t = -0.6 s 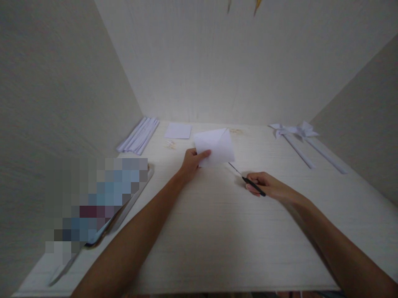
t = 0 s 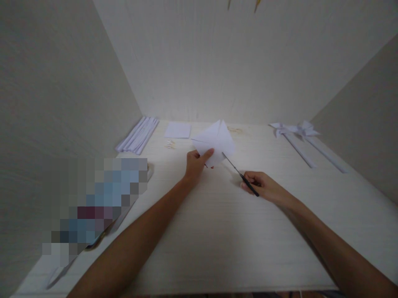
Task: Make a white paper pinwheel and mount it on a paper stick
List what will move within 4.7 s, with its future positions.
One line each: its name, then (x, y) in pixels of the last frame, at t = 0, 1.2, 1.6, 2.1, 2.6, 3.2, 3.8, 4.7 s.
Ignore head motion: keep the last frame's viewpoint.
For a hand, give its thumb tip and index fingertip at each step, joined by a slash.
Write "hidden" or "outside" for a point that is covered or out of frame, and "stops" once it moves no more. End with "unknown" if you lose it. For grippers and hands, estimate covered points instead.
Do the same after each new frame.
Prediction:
creased white paper square: (213, 143) (206, 138) (207, 138) (208, 139) (208, 140) (211, 140) stops
left hand: (214, 150)/(213, 156) (213, 147)/(211, 148) (214, 147)/(213, 148) (215, 148)/(215, 150) (216, 148)/(215, 151) (218, 150)/(217, 153) stops

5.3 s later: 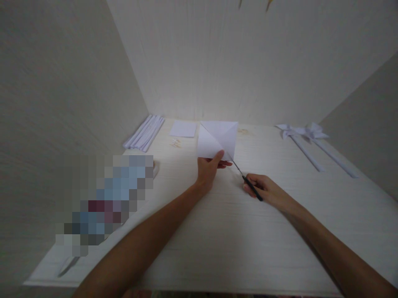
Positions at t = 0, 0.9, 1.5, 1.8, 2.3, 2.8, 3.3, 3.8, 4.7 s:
left hand: (225, 150)/(224, 154) (224, 152)/(224, 158) (224, 152)/(224, 159) (224, 152)/(224, 159) (223, 153)/(224, 159) (224, 153)/(224, 159) (223, 153)/(224, 159) (225, 153)/(225, 160) (228, 157)/(228, 165)

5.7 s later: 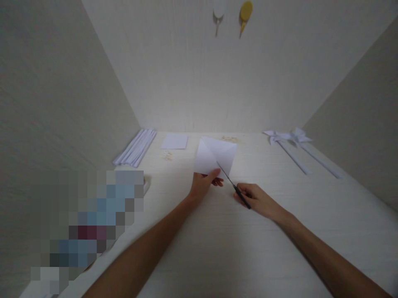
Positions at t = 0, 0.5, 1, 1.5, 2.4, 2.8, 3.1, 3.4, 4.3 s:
creased white paper square: (215, 156) (215, 159) (216, 159) (216, 159) (203, 154) (213, 158) (215, 160) (217, 161) (225, 167)
black-handled scissors: (234, 186) (234, 186) (234, 186) (234, 186) (237, 187) (250, 172) (251, 173) (255, 165) (257, 170)
left hand: (220, 170)/(220, 178) (221, 170)/(221, 179) (222, 171)/(222, 180) (221, 170)/(221, 180) (211, 163)/(213, 170) (219, 168)/(218, 177) (221, 171)/(220, 180) (222, 173)/(221, 181) (224, 169)/(222, 164)
right hand: (231, 194)/(243, 200) (232, 194)/(244, 201) (232, 194)/(243, 201) (232, 193)/(243, 200) (237, 195)/(248, 199) (255, 179)/(260, 179) (256, 180)/(260, 179) (253, 173)/(255, 176) (238, 177)/(244, 181)

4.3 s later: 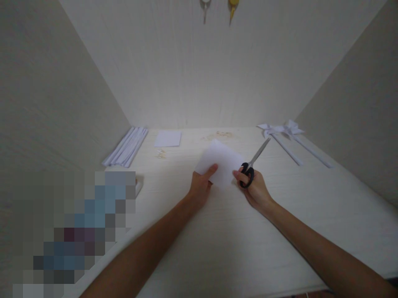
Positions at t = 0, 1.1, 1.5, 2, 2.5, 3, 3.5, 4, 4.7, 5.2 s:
creased white paper square: (219, 163) (211, 161) (213, 161) (217, 162) (218, 162) (219, 163) (197, 157) (190, 156) stops
black-handled scissors: (251, 164) (244, 173) (243, 174) (243, 174) (244, 174) (245, 174) (236, 175) (232, 180) (229, 187) (229, 187)
left hand: (218, 164)/(216, 160) (219, 166)/(214, 163) (220, 167)/(215, 162) (223, 170)/(219, 163) (225, 171)/(220, 163) (226, 173)/(223, 167) (210, 162)/(208, 164) (203, 158)/(201, 157) (205, 159)/(204, 159) (205, 158)/(204, 159)
right hand: (233, 172)/(239, 176) (224, 186)/(227, 181) (223, 187)/(229, 183) (224, 186)/(231, 184) (224, 183)/(233, 187) (225, 183)/(234, 187) (226, 186)/(235, 191) (229, 191)/(237, 199) (224, 195)/(238, 202) (223, 195)/(238, 202)

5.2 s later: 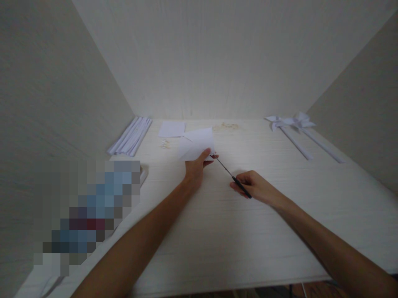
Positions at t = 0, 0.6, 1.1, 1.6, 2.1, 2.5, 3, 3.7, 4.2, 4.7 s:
creased white paper square: (197, 146) (197, 145) (197, 145) (197, 145) (196, 145) (219, 153) (222, 154) stops
black-handled scissors: (234, 178) (231, 178) (231, 178) (231, 178) (231, 178) (254, 159) (249, 161) stops
left hand: (210, 148)/(209, 149) (210, 147)/(208, 149) (210, 147)/(207, 148) (209, 148)/(207, 147) (209, 148)/(206, 147) (227, 161)/(223, 156) (231, 165)/(226, 159) (224, 159)/(223, 154) (228, 162)/(224, 156) (232, 165)/(225, 155)
right hand: (228, 185)/(242, 193) (226, 185)/(239, 194) (225, 184)/(240, 194) (225, 185)/(240, 195) (226, 185)/(240, 194) (235, 170)/(238, 170) (230, 175)/(236, 174) (233, 171)/(238, 170) stops

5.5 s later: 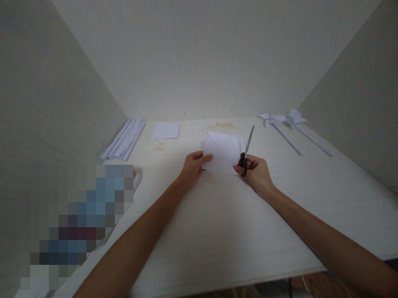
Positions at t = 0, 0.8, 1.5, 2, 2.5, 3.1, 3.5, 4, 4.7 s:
creased white paper square: (222, 153) (222, 150) (214, 148) (215, 148) (220, 150) (221, 148) (216, 149) (189, 145) (190, 145)
black-handled scissors: (246, 154) (250, 154) (244, 158) (245, 158) (247, 157) (248, 154) (244, 154) (229, 170) (229, 175)
left hand: (214, 156)/(214, 155) (227, 162)/(222, 151) (223, 157)/(218, 154) (224, 157)/(220, 157) (227, 160)/(223, 159) (227, 162)/(225, 156) (225, 160)/(221, 155) (200, 147)/(202, 148) (203, 148)/(203, 148)
right hand: (232, 167)/(238, 165) (232, 165)/(238, 166) (226, 174)/(230, 165) (226, 173)/(231, 164) (227, 169)/(233, 165) (230, 166)/(237, 166) (230, 164)/(232, 164) (226, 178)/(237, 186) (225, 184)/(239, 190)

